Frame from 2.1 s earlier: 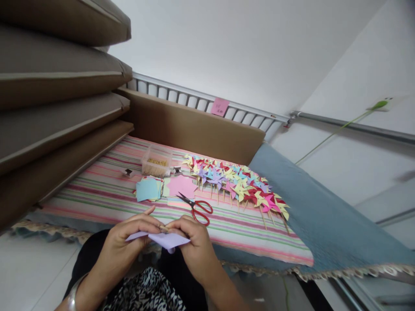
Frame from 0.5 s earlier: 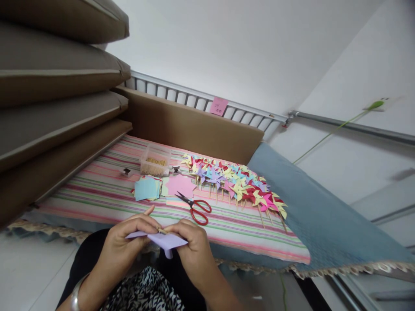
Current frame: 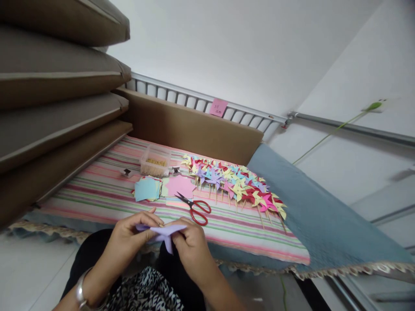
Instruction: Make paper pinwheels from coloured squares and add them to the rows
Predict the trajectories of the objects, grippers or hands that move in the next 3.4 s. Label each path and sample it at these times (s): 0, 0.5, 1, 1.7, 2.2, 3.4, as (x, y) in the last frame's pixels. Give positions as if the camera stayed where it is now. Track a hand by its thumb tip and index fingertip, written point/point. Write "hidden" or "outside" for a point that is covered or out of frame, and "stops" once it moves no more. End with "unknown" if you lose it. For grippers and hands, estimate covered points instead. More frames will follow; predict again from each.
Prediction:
purple paper pinwheel on a stick: (163, 232) (158, 217) (161, 218) (167, 212) (167, 215) (161, 223)
left hand: (159, 229)/(157, 233) (157, 217)/(156, 206) (162, 216)/(160, 205) (158, 220)/(154, 225) (154, 217)/(151, 198) (146, 221)/(156, 201)
right hand: (171, 229)/(158, 228) (179, 247)/(176, 248) (178, 248)/(176, 250) (182, 242)/(181, 244) (184, 244)/(183, 246) (188, 251)/(186, 254)

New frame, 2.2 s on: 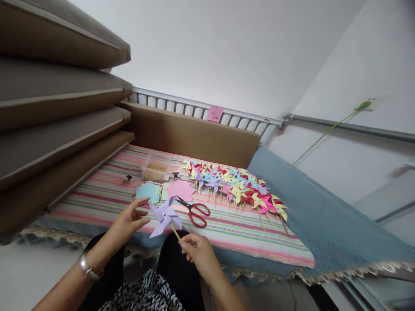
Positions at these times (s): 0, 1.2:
purple paper pinwheel on a stick: (164, 215) (158, 222)
left hand: (152, 216)/(150, 199) (144, 219)/(153, 201)

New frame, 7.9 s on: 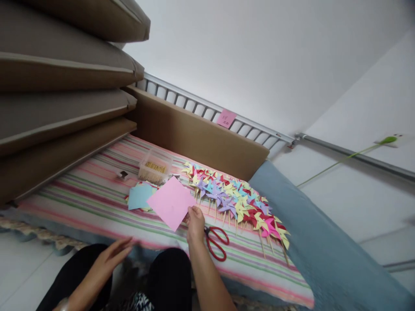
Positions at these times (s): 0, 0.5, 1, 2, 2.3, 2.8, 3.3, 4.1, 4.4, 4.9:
pink paper square: (172, 203) (182, 205) (177, 198) stops
light blue paper square: (139, 197) (139, 197) (139, 197) (139, 195) (143, 200) (141, 195) (145, 187) (158, 237) (154, 243) (138, 239)
left hand: (128, 248)/(133, 239) (138, 238)/(139, 235) (130, 201)/(128, 203) (131, 197)/(128, 199) (132, 203)/(128, 205) (130, 189)/(131, 192) (137, 183)/(134, 183) (143, 226)/(151, 229) (157, 239)/(156, 234) (144, 238)/(143, 231)
right hand: (189, 206)/(188, 208) (194, 206)/(194, 205) (181, 233)/(179, 226) (176, 249)/(171, 245) (165, 236)/(164, 230) (154, 227)/(155, 224) (155, 227)/(156, 225) (162, 228)/(160, 221) (158, 235)/(159, 229) (198, 233)/(195, 225)

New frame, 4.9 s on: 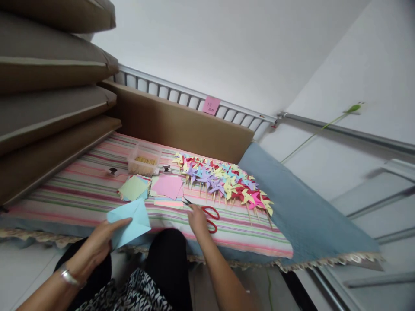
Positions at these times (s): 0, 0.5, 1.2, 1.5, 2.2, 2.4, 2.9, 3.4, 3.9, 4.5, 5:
light blue paper square: (129, 222) (116, 224) (121, 230) (119, 234) (126, 237) (126, 237) (126, 236) (126, 233) (142, 261) (150, 238) (140, 235)
red-handled scissors: (202, 212) (204, 222) (174, 280) (165, 284) (164, 282) (164, 281) (164, 281) (164, 281) (179, 238) (178, 232) (168, 237)
left hand: (134, 220)/(134, 216) (122, 220)/(122, 218) (124, 228)/(124, 217) (122, 232)/(122, 221) (129, 233)/(129, 223) (129, 234)/(130, 224) (128, 234)/(129, 222) (128, 230)/(128, 219) (144, 259)/(150, 248) (138, 234)/(139, 228) (142, 234)/(143, 232)
right hand: (188, 213)/(186, 206) (213, 232)/(207, 216) outside/(162, 283) (151, 307)/(153, 297) (143, 301)/(149, 298) (146, 299)/(149, 297) (145, 298)/(150, 297) (154, 300)/(151, 299) (166, 257)/(167, 233) (165, 235)/(171, 222) (153, 249)/(159, 233)

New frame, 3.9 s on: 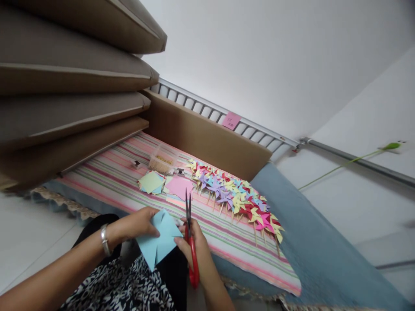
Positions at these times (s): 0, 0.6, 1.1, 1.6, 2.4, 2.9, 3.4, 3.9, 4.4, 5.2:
light blue paper square: (159, 238) (166, 222) (157, 218) (150, 214) (153, 216) (153, 215) (161, 237) (165, 223) (150, 216) (156, 217)
red-handled scissors: (189, 230) (189, 225) (178, 228) (175, 239) (170, 260) (170, 261) (188, 233) (187, 225) (176, 264) (173, 263)
left hand: (161, 236)/(166, 229) (158, 215)/(158, 211) (161, 216)/(160, 216) (153, 211)/(152, 211) (157, 213)/(155, 213) (156, 212)/(154, 210) (164, 236)/(166, 232) (165, 221)/(166, 220) (153, 212)/(153, 211) (160, 215)/(157, 215)
right hand: (177, 240)/(181, 221) (178, 223)/(184, 214) (167, 232)/(172, 221) unknown

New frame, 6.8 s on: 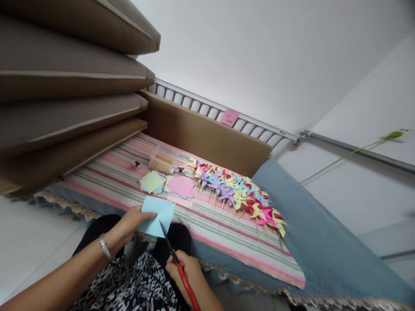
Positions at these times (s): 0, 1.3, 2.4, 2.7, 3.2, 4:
light blue paper square: (157, 217) (165, 237) (155, 212) (156, 213) (158, 215) (159, 216)
red-handled scissors: (176, 259) (186, 224) (179, 258) (179, 259) stops
left hand: (161, 214)/(159, 213) (169, 235)/(170, 232) (157, 211)/(157, 209) (159, 212)/(159, 211) (162, 214)/(161, 212) (162, 214)/(161, 213)
right hand: (167, 266)/(168, 270) (176, 234)/(178, 216) (171, 265)/(168, 265) (170, 265)/(167, 267) (170, 265)/(168, 269) (171, 270)/(170, 272)

